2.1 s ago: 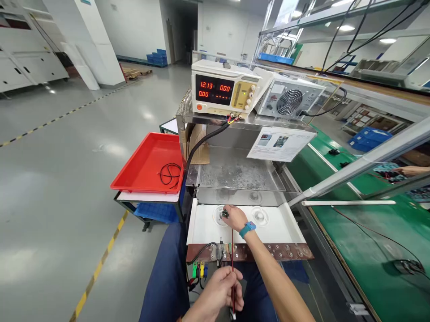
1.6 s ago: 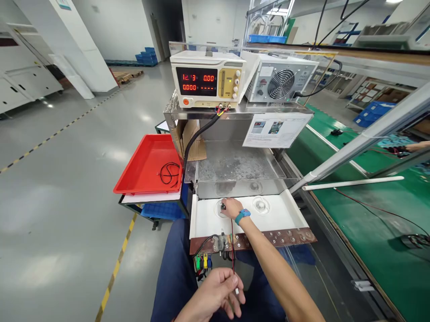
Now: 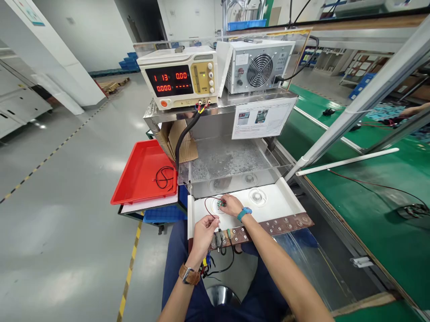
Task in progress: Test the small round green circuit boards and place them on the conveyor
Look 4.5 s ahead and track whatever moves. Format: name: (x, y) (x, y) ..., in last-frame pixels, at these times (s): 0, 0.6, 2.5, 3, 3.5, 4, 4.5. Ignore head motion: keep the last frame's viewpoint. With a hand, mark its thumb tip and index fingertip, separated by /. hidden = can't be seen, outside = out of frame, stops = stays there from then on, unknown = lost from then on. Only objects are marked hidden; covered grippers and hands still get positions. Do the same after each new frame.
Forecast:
left hand: (221, 218)/(219, 219) (225, 216)/(223, 219) (234, 225)/(231, 224) (231, 226)/(228, 225) (231, 226)/(229, 225) (230, 226)/(228, 226) (221, 212)/(218, 208)

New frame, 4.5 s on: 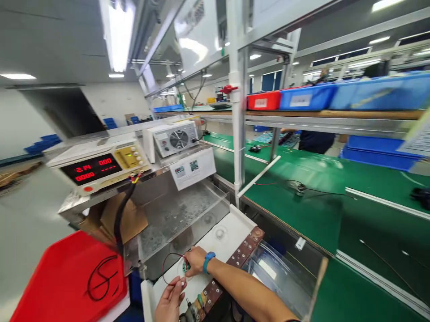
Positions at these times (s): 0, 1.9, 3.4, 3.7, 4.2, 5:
round green circuit board with wires: hidden outside (182, 272) (183, 272) (186, 268) (186, 268)
right hand: (187, 274)/(188, 263) outside (186, 276)/(189, 264) stops

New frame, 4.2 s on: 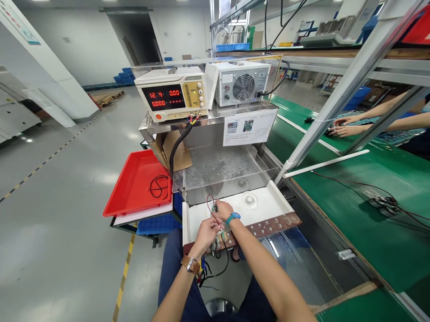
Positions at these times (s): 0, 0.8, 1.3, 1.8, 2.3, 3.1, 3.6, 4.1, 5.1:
round green circuit board with wires: (215, 208) (215, 208) (215, 208) (214, 209) (215, 208) (385, 193) hidden hidden hidden
round green circuit board with wires: hidden hidden hidden hidden hidden outside outside outside (212, 209)
left hand: (226, 226)/(222, 223) (224, 227)/(221, 225) (222, 229)/(221, 225) (220, 232)/(220, 227) (221, 225)/(218, 221) unknown
right hand: (214, 212)/(216, 206) (214, 212)/(216, 206) (214, 212)/(216, 205) (214, 212)/(214, 206) (213, 213)/(214, 205) (382, 194)/(389, 201) outside outside (209, 211)/(216, 207)

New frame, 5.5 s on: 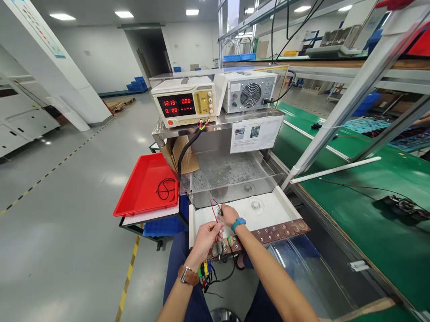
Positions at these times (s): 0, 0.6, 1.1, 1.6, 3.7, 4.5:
round green circuit board with wires: hidden hidden hidden hidden outside (220, 211)
left hand: (224, 222)/(224, 227) (231, 227)/(229, 230) stops
right hand: (218, 216)/(221, 210) (219, 215)/(221, 209) (219, 215)/(221, 209) (220, 215)/(220, 210) outside (217, 213)/(220, 209)

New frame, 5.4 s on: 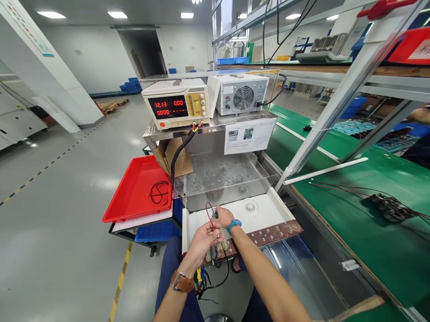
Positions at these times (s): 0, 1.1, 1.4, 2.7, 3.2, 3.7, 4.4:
round green circuit board with wires: (216, 214) (215, 213) (215, 215) (397, 209) hidden hidden hidden
round green circuit board with wires: hidden hidden hidden hidden hidden outside (215, 215)
left hand: (222, 227)/(219, 227) (228, 231)/(221, 237) (228, 232)/(219, 238) unknown
right hand: (213, 218)/(216, 212) (214, 218)/(216, 212) (213, 219)/(215, 213) (386, 211)/(404, 215) unknown

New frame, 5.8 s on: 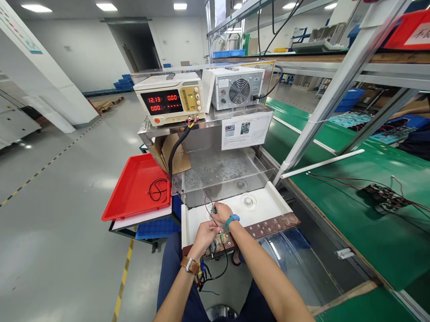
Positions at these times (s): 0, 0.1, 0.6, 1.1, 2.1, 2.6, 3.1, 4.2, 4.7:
round green circuit board with wires: (214, 209) (214, 209) (214, 209) (213, 211) (392, 201) hidden hidden hidden hidden
round green circuit board with wires: hidden hidden hidden hidden hidden outside (258, 221) (213, 211) (214, 209)
left hand: (225, 228)/(221, 227) (225, 228)/(221, 227) (225, 229)/(221, 229) (224, 228)/(220, 229) (244, 221)/(236, 216) (255, 229)/(249, 223) (291, 266)/(288, 252) (213, 225)/(216, 225) (218, 220)/(215, 219)
right hand: (213, 214)/(214, 208) (212, 214)/(214, 208) (212, 213)/(214, 208) (212, 214)/(213, 209) (383, 206)/(395, 210) outside (255, 226)/(253, 220) (213, 217)/(213, 207) (213, 215)/(214, 210)

